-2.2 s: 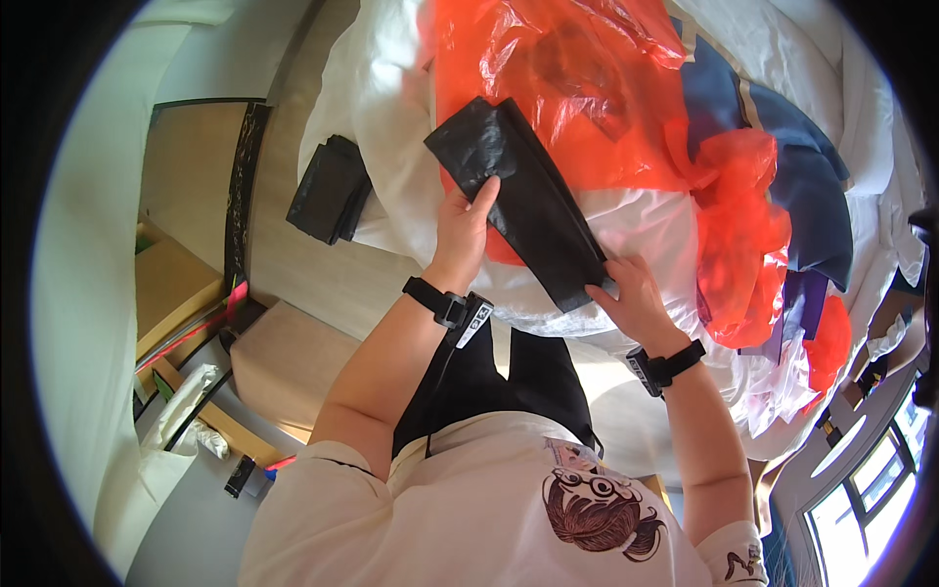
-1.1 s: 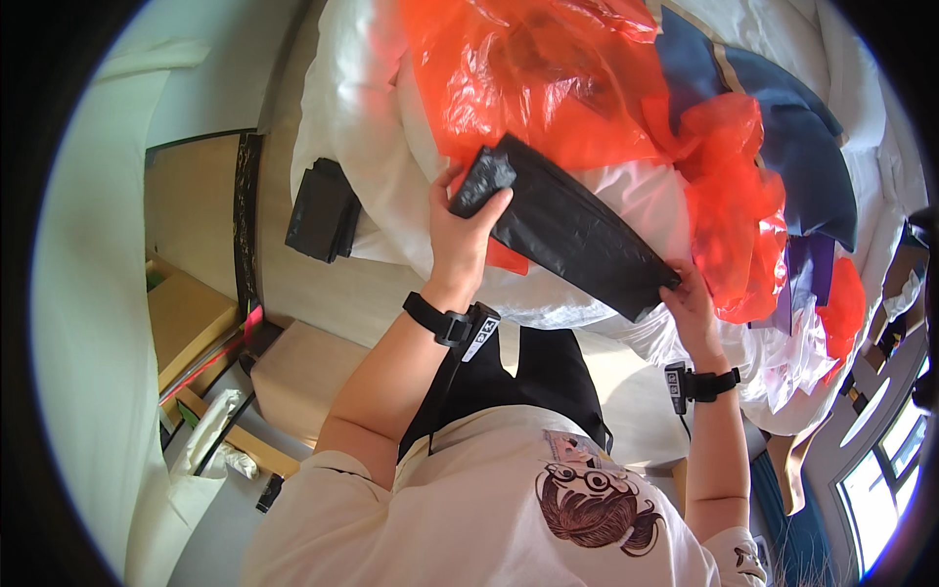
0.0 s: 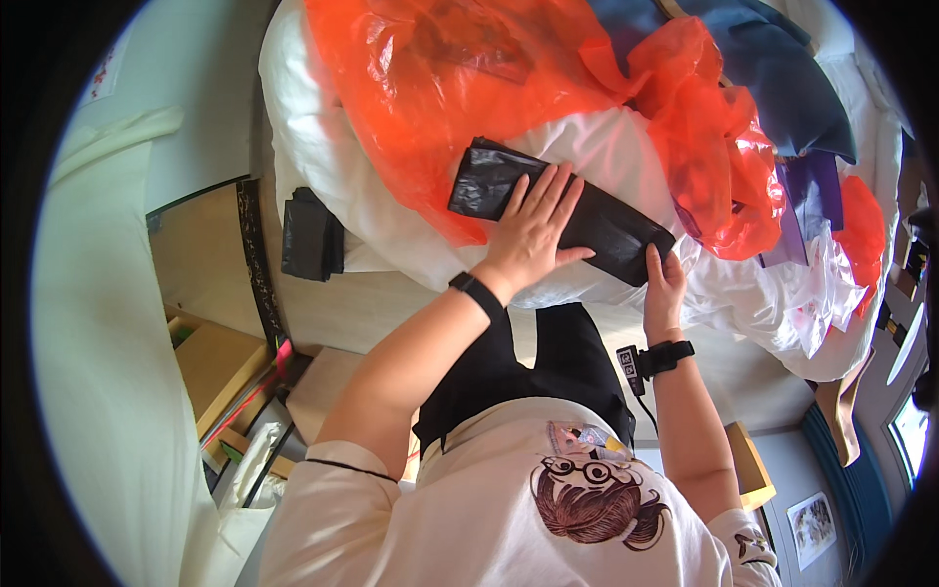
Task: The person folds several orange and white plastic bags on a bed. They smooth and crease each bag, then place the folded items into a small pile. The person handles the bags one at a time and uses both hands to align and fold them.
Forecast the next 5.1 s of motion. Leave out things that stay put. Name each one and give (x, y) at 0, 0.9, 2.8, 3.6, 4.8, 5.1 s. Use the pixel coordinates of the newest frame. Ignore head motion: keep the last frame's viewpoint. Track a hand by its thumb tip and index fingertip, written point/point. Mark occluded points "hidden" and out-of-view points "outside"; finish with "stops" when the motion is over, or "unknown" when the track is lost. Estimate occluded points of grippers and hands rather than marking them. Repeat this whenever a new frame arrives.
black plastic bag: (566, 214) (673, 338) (418, 263) (306, 230) stops
orange plastic bag with purple print: (707, 142) (707, 142) (707, 142) (707, 142) (725, 153) (761, 176)
left hand: (589, 249)/(583, 178) (631, 324)/(640, 281) (399, 283)/(406, 261) (338, 254)/(317, 229) (589, 256)/(593, 215) (690, 261)/(686, 212)
right hand: (652, 246)/(644, 251) (676, 375)/(656, 303) (482, 219)/(486, 212) (344, 209)/(349, 196) (722, 220)/(706, 223) (653, 289)/(654, 278)

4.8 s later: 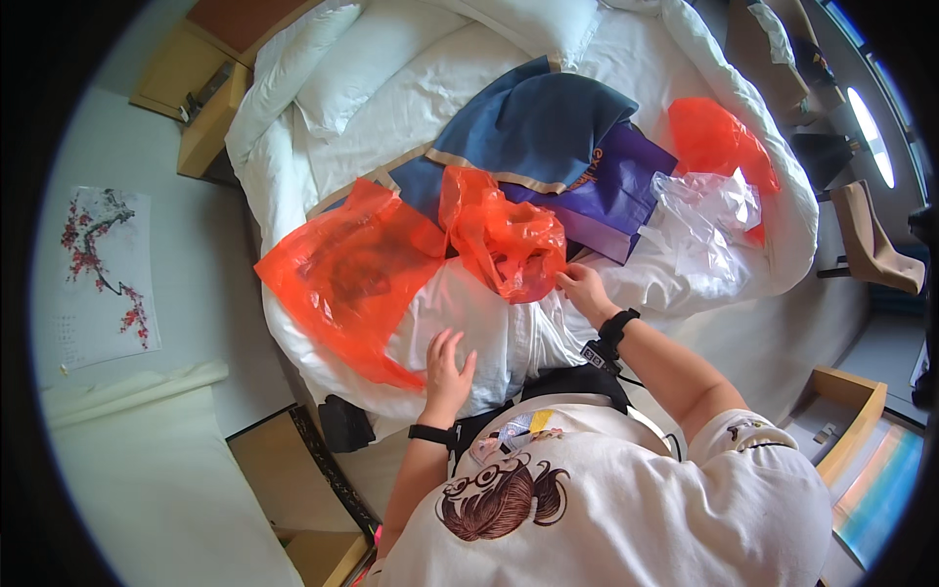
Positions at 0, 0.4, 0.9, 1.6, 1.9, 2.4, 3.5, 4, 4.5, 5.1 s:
orange plastic bag with purple print: (506, 238) (502, 243) (517, 226) (434, 320) (440, 300) (412, 319) (454, 311) (502, 291) (495, 295) (490, 304)
left hand: (471, 358)/(456, 336) (490, 327)/(474, 304) (455, 379)/(449, 357) (440, 375)/(436, 363) (453, 373)/(447, 364) (341, 389)/(345, 373) (326, 323)/(352, 304) (378, 329)/(362, 311) (424, 268)/(419, 267) (424, 333)/(427, 330)
right hand: (551, 271)/(554, 279) (494, 354)/(493, 347) (555, 262)/(596, 243) (465, 391)/(455, 377) (555, 303)/(560, 287) (524, 235)/(524, 248) (638, 269)/(642, 281) (642, 256)/(646, 270) (639, 269)/(645, 282) (624, 241)/(622, 250)

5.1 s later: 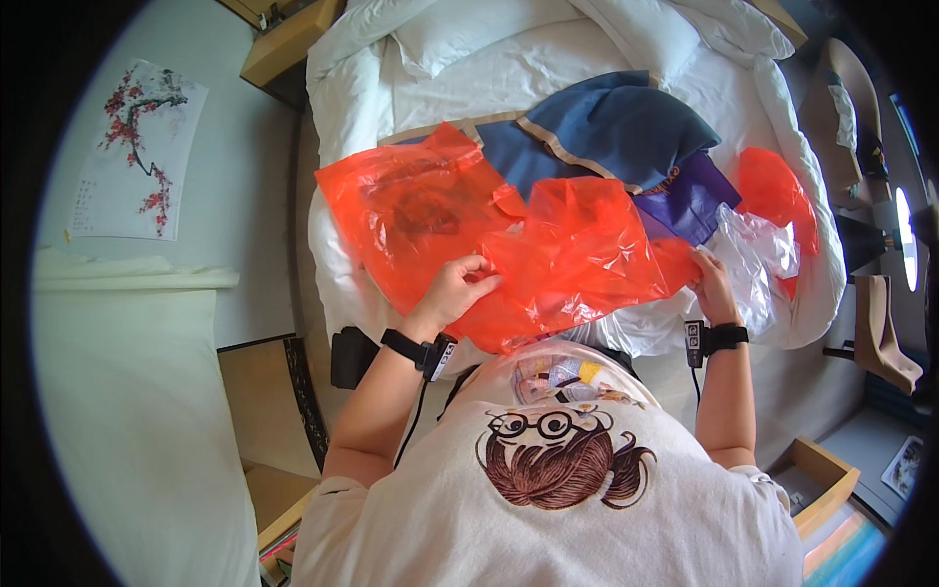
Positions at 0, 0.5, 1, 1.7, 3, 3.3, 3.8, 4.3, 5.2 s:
orange plastic bag with purple print: (569, 267) (555, 253) (538, 236) (545, 253) (564, 261) (551, 272) (578, 279) (579, 270) (595, 271)
left hand: (497, 277)/(498, 276) (426, 257)/(418, 238) (427, 255)/(419, 229) (468, 289)/(454, 264) (502, 329)/(504, 320) (509, 337)/(497, 323) (481, 234)/(505, 251) (474, 286)/(472, 266) (534, 279)/(521, 214)
right hand: (692, 249)/(688, 257) (747, 223)/(737, 224) (653, 215)/(652, 184) (668, 190)/(664, 174) (643, 281)/(637, 239) (612, 260)/(609, 245) (682, 289)/(674, 281) (693, 284)/(689, 276) (687, 257)/(694, 248)

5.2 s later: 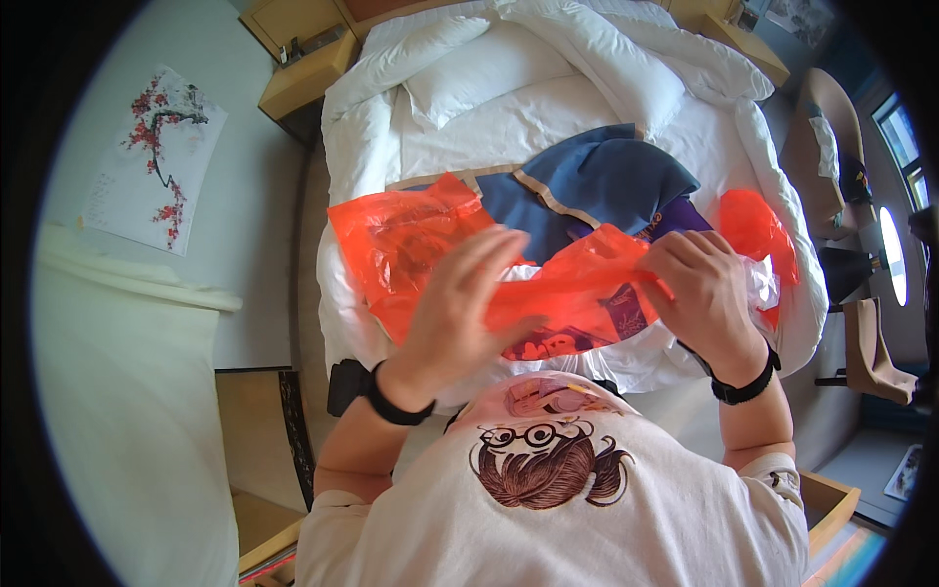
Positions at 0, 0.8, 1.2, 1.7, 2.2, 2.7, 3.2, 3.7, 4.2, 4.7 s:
orange plastic bag with purple print: (572, 293) (503, 290) (528, 294) (553, 285) (540, 287) (553, 242) (558, 242) (539, 269) (518, 296) (512, 302)
left hand: (521, 299)/(510, 243) (390, 281)/(389, 270) (477, 285)/(453, 241) (474, 320)/(493, 287) (469, 327)/(482, 297) (365, 248)/(364, 234) (426, 250)/(375, 186) (347, 308)/(351, 284) (348, 327)/(350, 307) (313, 354)/(344, 325)
right hand: (651, 279)/(655, 269) (606, 255)/(605, 231) (572, 254)/(574, 233) (648, 256)/(643, 203) (623, 248)/(613, 226) (752, 204)/(742, 148) (634, 211)/(642, 171) (696, 277)/(703, 258) (647, 329)/(629, 316) (648, 318)/(639, 314)

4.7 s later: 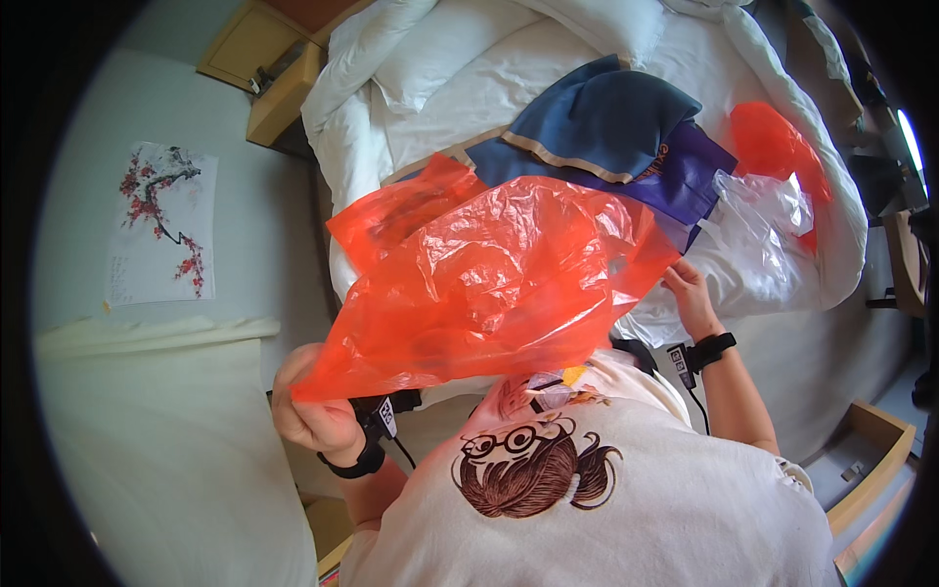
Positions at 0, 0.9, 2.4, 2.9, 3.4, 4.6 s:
orange plastic bag with purple print: (491, 286) (483, 339) (436, 333) (512, 285) (512, 297) (506, 295)
left hand: (286, 392)/(313, 356) (357, 382)/(357, 370) (243, 412)/(252, 397) (429, 372)/(426, 367) (452, 385)/(448, 382) (438, 387)/(437, 381)
right hand: (667, 265)/(657, 263) (531, 344)/(529, 301) (793, 223)/(796, 209) (684, 330)/(680, 321) (584, 292)/(590, 279) (614, 343)/(607, 330)

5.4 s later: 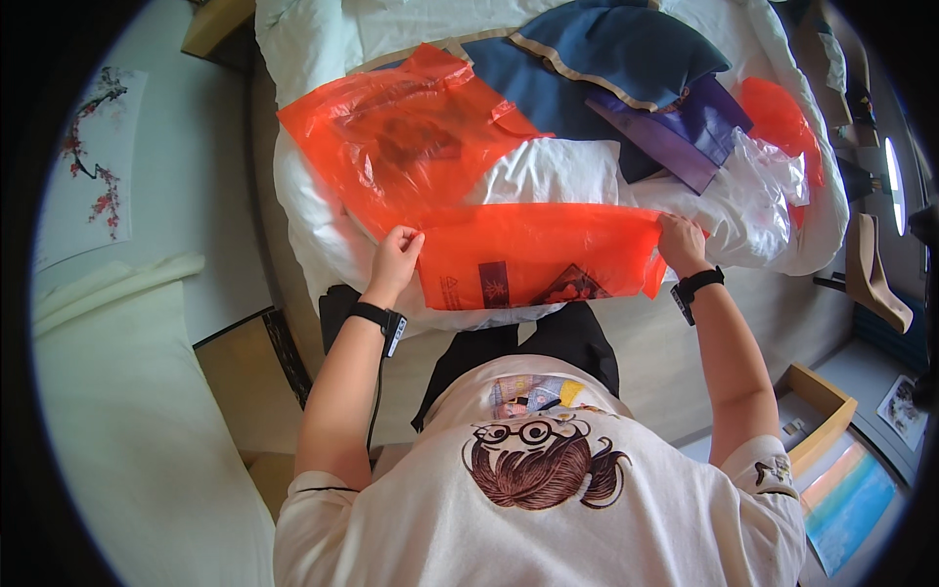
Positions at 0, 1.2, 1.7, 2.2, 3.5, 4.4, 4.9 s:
orange plastic bag with purple print: (538, 257) (539, 257) (547, 162) (522, 205) (506, 207) (498, 211) (494, 210)
left hand: (421, 235)/(417, 239) (459, 238)/(449, 226) (390, 191)/(407, 167) (442, 261)/(439, 238) (423, 186)/(423, 179) (424, 193)/(422, 190) (404, 179)/(408, 174)
right hand: (666, 233)/(660, 225) (621, 232)/(621, 224) (675, 178)/(666, 157) (617, 259)/(608, 234) (524, 161)/(522, 158) (522, 171)/(522, 169) (524, 175)/(523, 171)

